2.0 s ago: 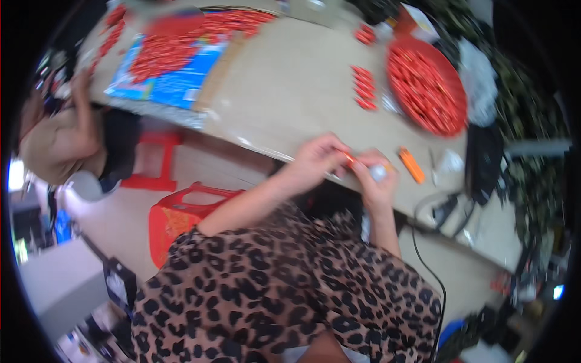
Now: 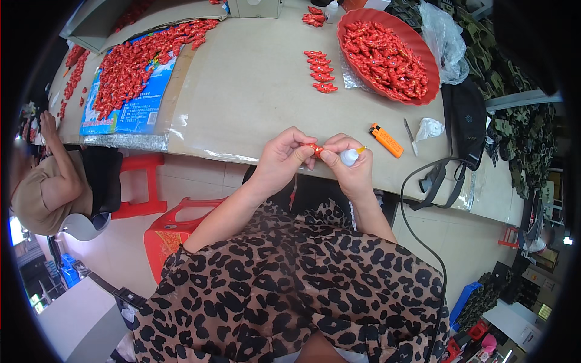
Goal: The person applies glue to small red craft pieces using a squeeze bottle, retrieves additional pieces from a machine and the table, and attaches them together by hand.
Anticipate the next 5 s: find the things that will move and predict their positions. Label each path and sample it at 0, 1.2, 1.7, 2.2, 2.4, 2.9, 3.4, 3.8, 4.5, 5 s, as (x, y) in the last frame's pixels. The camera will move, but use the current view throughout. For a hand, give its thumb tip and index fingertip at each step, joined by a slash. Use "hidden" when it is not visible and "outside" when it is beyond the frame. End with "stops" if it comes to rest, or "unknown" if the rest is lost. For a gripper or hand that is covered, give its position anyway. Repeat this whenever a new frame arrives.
white glue squeeze bottle: (350, 157) (352, 157) (350, 156) (353, 158) (348, 153) (363, 160) (360, 153) (366, 159) (354, 161) (354, 158)
assembled red craft piece: (317, 151) (320, 151) (317, 150) (319, 151) (314, 146) (335, 153) (332, 145) (337, 151) (321, 153) (321, 151)
right hand: (324, 155)/(327, 154) (327, 154)/(331, 152) (325, 155)/(327, 153) (327, 155)/(330, 154) (324, 152)/(327, 152) (342, 156)/(347, 155) (337, 148)/(343, 148) (342, 154)/(346, 156) (329, 158)/(332, 157) (327, 156)/(332, 154)

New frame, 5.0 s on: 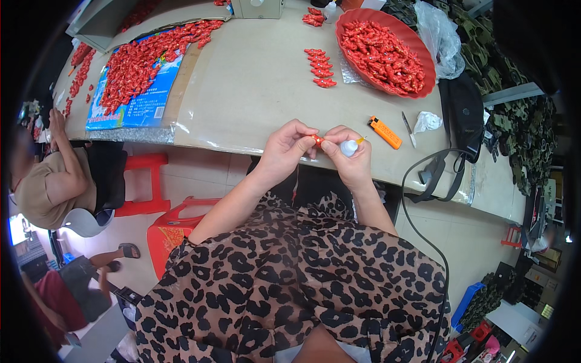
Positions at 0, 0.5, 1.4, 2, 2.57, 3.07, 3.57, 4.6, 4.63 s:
white glue squeeze bottle: (350, 147) (354, 150) (349, 143) (345, 140) (345, 139) (358, 139) (359, 148) (367, 150) (368, 149)
assembled red craft piece: (318, 141) (320, 137) (318, 136) (312, 134) (312, 134) (317, 130) (331, 100) (329, 93) (329, 93)
left hand: (313, 140)/(316, 137) (315, 145)/(314, 137) (312, 135)/(320, 129) (315, 141)/(322, 130) (315, 141)/(322, 130) (318, 137)/(323, 124) (329, 104)/(333, 93) (250, 4)/outside (250, 4)/outside
right hand: (324, 145)/(328, 143) (328, 145)/(331, 140) (328, 139)/(328, 134) (324, 140)/(326, 138) (324, 139)/(327, 138) (338, 137)/(337, 132) (347, 142)/(344, 136) (377, 142)/(367, 140) (377, 142)/(367, 140)

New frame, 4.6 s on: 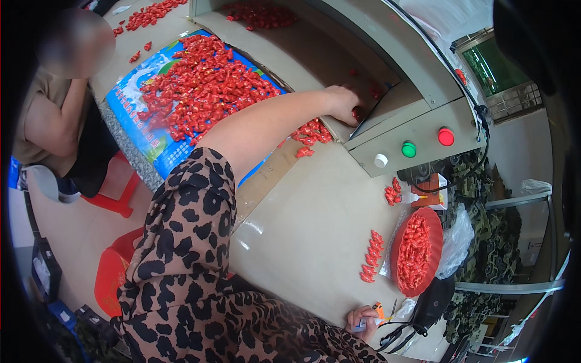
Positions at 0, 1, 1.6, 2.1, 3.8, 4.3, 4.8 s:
handful of small red pieces: (358, 112) hidden hidden hidden hidden (353, 74) (357, 68)
left hand: (355, 125)/(362, 111) (373, 89)/(374, 86) (382, 90)/(380, 87) (379, 98)/(379, 99) (369, 96)/(364, 93) (372, 95)/(367, 95) (371, 90)/(368, 91)
right hand: (375, 322)/(367, 316) (382, 321)/(373, 318) (383, 324)/(373, 324) (383, 324)/(374, 324) (383, 316)/(376, 318) (376, 295)/(370, 296) (387, 314)/(380, 314)

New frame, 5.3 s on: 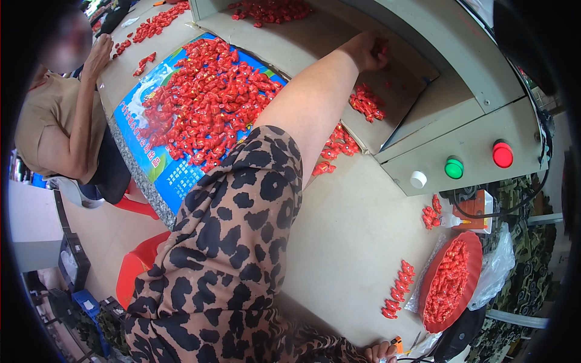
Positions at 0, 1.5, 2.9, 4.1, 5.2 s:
white glue squeeze bottle: (386, 360) hidden hidden (374, 347) (372, 346)
handful of small red pieces: (382, 51) hidden hidden (301, 205) (350, 261)
left hand: (387, 38)/(388, 43) (384, 83)/(379, 82) (409, 90)/(409, 90) (312, 199)/(313, 200) (358, 254)/(372, 247)
right hand: outside/(391, 361) (396, 360)/(395, 345) (389, 331)/(386, 321) (383, 341)/(390, 331) (378, 340)/(374, 335)

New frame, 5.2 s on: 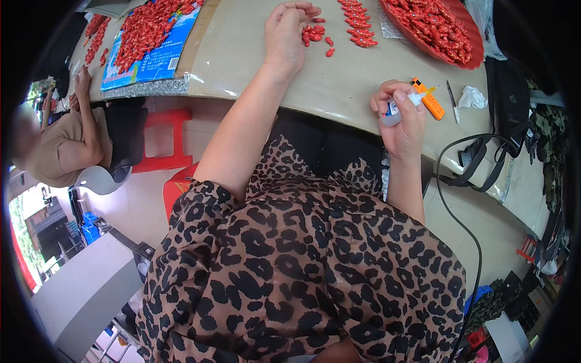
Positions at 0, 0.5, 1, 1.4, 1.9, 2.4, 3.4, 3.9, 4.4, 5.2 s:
handful of small red pieces: (314, 34) (313, 34) (318, 33) (318, 35) (324, 35) (317, 33) (315, 36) (315, 36) (320, 33) (328, 49)
left hand: (298, 12)/(311, 6) (291, 11)/(294, 7) (319, 39)/(311, 38) (307, 28)/(305, 29) (324, 43)/(318, 36) (309, 30)/(305, 29) outside (339, 13)/(330, 8) (327, 33)/(331, 25) outside
right hand: (400, 94)/(391, 90) (398, 93)/(389, 89) (398, 93)/(391, 90) (401, 92)/(394, 89) (399, 94)/(391, 91) (392, 98)/(387, 94) (398, 104)/(390, 102) (390, 107)/(385, 103) (387, 104)/(383, 100) (394, 106)/(390, 103)

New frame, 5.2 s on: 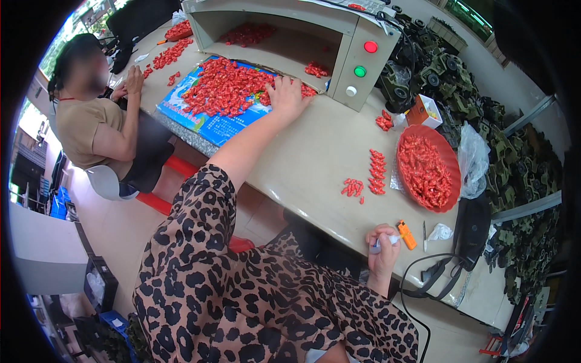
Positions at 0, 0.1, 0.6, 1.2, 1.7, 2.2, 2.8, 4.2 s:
cluster of red craft pieces: (304, 91) (304, 90) (298, 85) (285, 97) (285, 99) (284, 106) (263, 102) (290, 56)
left hand: (310, 100)/(300, 85) (312, 97)/(294, 82) (302, 92)/(288, 82) (316, 92)/(311, 88) (314, 99)/(310, 91) (299, 101)/(294, 85) (299, 110)/(293, 105) (293, 59)/(290, 54)
right hand: (383, 236)/(381, 234) (383, 238)/(381, 236) (385, 228)/(382, 227) (391, 224)/(390, 226) (394, 228)/(394, 229) (391, 230)/(388, 228) (388, 232)/(384, 230) (395, 239)/(388, 238)

